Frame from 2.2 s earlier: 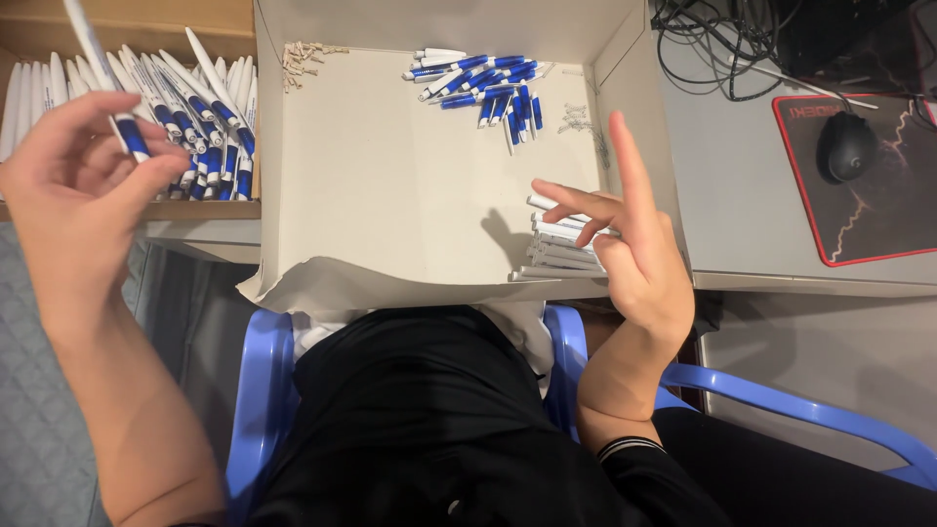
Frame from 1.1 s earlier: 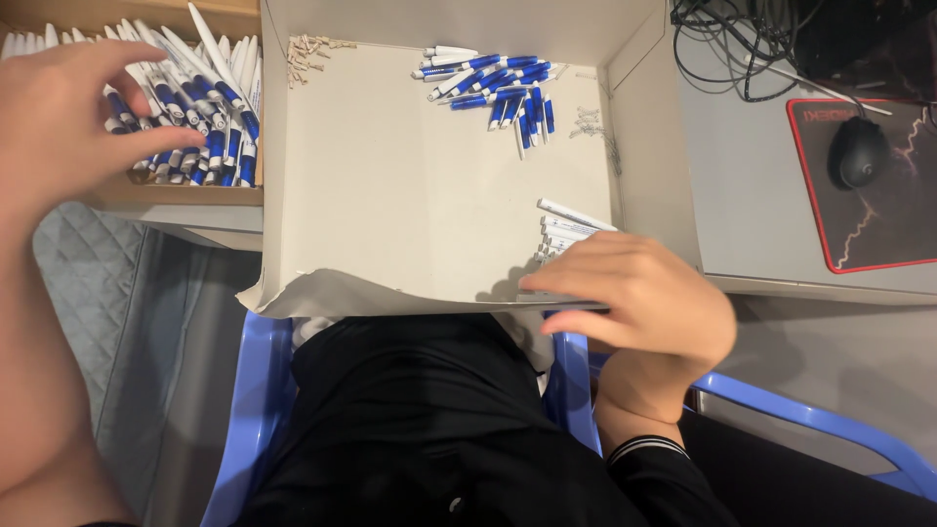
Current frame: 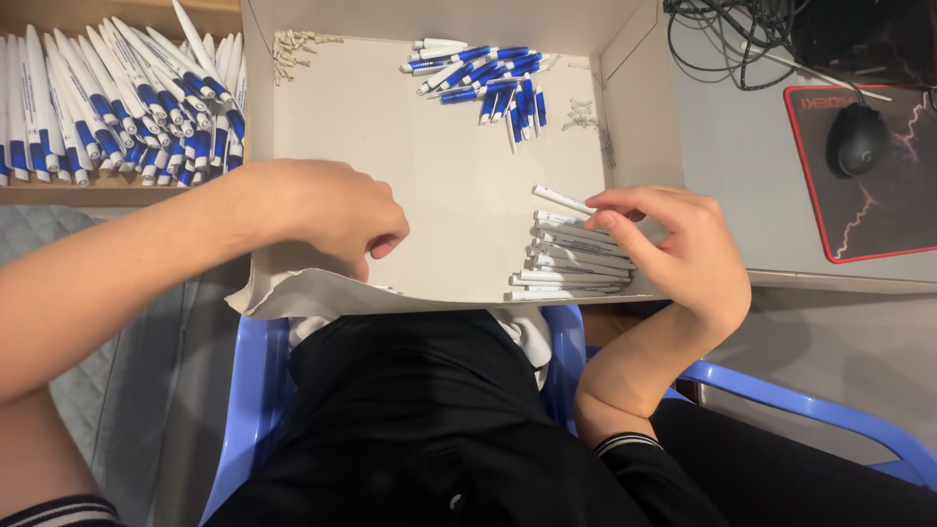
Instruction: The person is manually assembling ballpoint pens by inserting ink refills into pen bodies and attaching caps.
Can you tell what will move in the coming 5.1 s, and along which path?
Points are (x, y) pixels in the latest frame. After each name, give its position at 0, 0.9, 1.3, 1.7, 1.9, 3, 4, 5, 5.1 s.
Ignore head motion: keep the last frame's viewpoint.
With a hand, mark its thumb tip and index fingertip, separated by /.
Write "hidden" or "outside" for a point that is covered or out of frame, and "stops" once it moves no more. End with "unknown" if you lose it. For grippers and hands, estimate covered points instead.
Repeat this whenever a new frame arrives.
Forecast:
thin white ink refill: hidden (386, 266) (431, 224) (434, 218) (436, 215) (438, 218) (453, 211) stops
left hand: (353, 276)/(366, 254) (362, 260)/(360, 260) (437, 205)/(435, 205) (438, 204)/(436, 203) (433, 193)/(428, 205) (431, 208)/(424, 222) stops
right hand: (602, 212)/(588, 210) (604, 212)/(586, 213) (606, 211)/(588, 214) (608, 209)/(594, 203) (629, 170)/(618, 176) (591, 101)/(591, 110) (475, 185)/(488, 192) stops

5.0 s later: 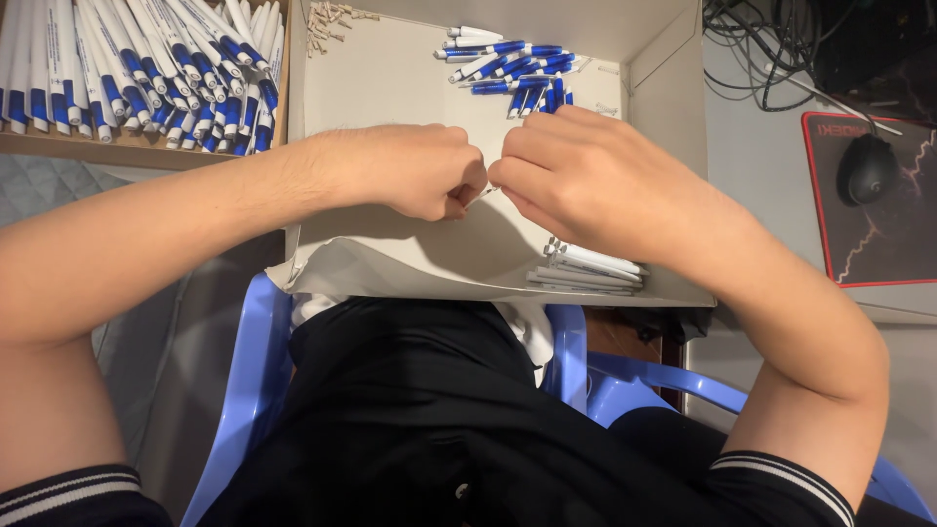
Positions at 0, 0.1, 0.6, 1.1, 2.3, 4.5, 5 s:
thin white ink refill: (476, 199) (475, 198) (489, 170) (509, 130) (455, 133) hidden hidden
white pen barrel: (598, 204) (598, 204) (598, 204) (598, 204) (572, 159) (515, 180) (514, 186)
small metal spring: (490, 189) (495, 184) (517, 156) (541, 128) (490, 138) hidden hidden
left hand: (448, 198)/(447, 213) (452, 199)/(447, 213) (450, 194)/(446, 206) (484, 130)/(439, 139) (428, 127)/(405, 134) unknown
right hand: (508, 170)/(523, 184) (508, 171)/(520, 187) (491, 175)/(511, 183) (546, 112)/(566, 134) (568, 162)/(576, 163) (517, 179)/(506, 166) (515, 183)/(513, 175)

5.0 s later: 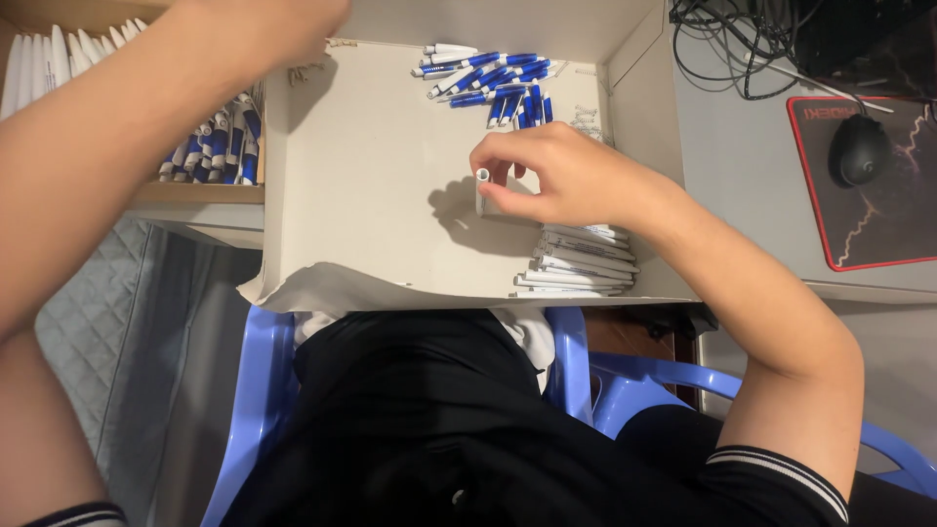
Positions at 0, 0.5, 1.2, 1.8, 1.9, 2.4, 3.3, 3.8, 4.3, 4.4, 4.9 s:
blue pen cap with white clip: hidden hidden hidden hidden hidden hidden (523, 132) (523, 147) stops
right hand: (485, 189)/(484, 181) (484, 189)/(479, 186) (483, 187)/(480, 185) (484, 187)/(496, 193) (486, 186)/(496, 193) (489, 187)/(494, 194) (544, 129)/(525, 130) (534, 144)/(523, 160) (523, 162)/(520, 156) (528, 157)/(513, 143) (532, 159)/(520, 139)

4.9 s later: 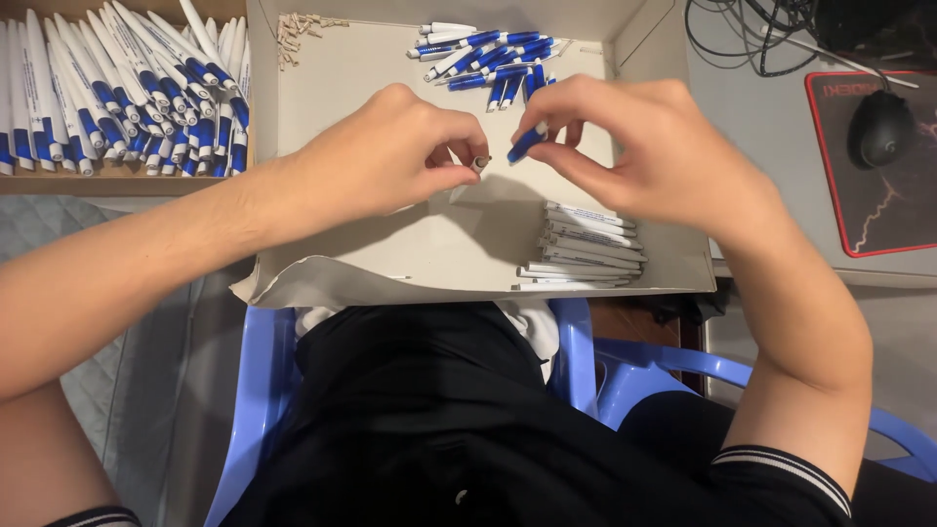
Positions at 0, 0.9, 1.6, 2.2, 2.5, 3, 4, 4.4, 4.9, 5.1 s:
white pen barrel: (466, 181) (463, 186) (463, 182) (469, 182) (462, 133) (484, 212) (473, 208) stops
blue pen cap with white clip: (527, 142) (496, 153) (498, 147) (493, 155) (543, 131) (542, 220) (523, 209) stops
left hand: (473, 179)/(476, 169) (472, 180)/(471, 180) (470, 179)/(469, 175) (457, 188)/(469, 184) (461, 144)/(458, 137) (423, 222)/(463, 206) (461, 211)/(473, 200) (459, 210)/(472, 199) (463, 213)/(478, 198) (473, 220)/(477, 197)
right hand: (537, 149)/(524, 127) (510, 162)/(502, 141) (508, 157)/(502, 134) (499, 171)/(497, 145) (533, 155)/(558, 129) (539, 233)/(544, 216) (546, 215)/(546, 211) (543, 213)/(543, 205) (548, 205)/(545, 203) (549, 203)/(544, 208)

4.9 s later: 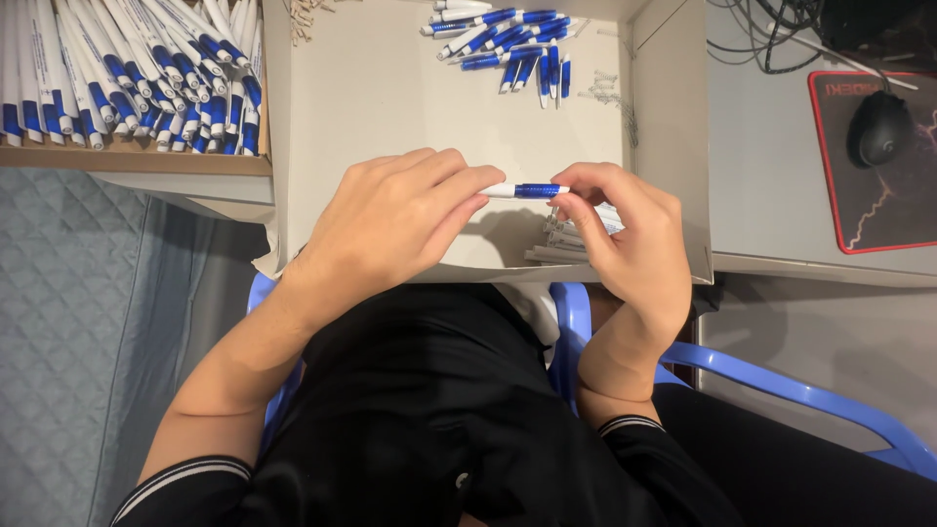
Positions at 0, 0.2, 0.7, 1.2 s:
right hand: (562, 190)/(559, 189) (563, 188)/(557, 194) (575, 180)/(564, 211) (557, 189)/(558, 183)

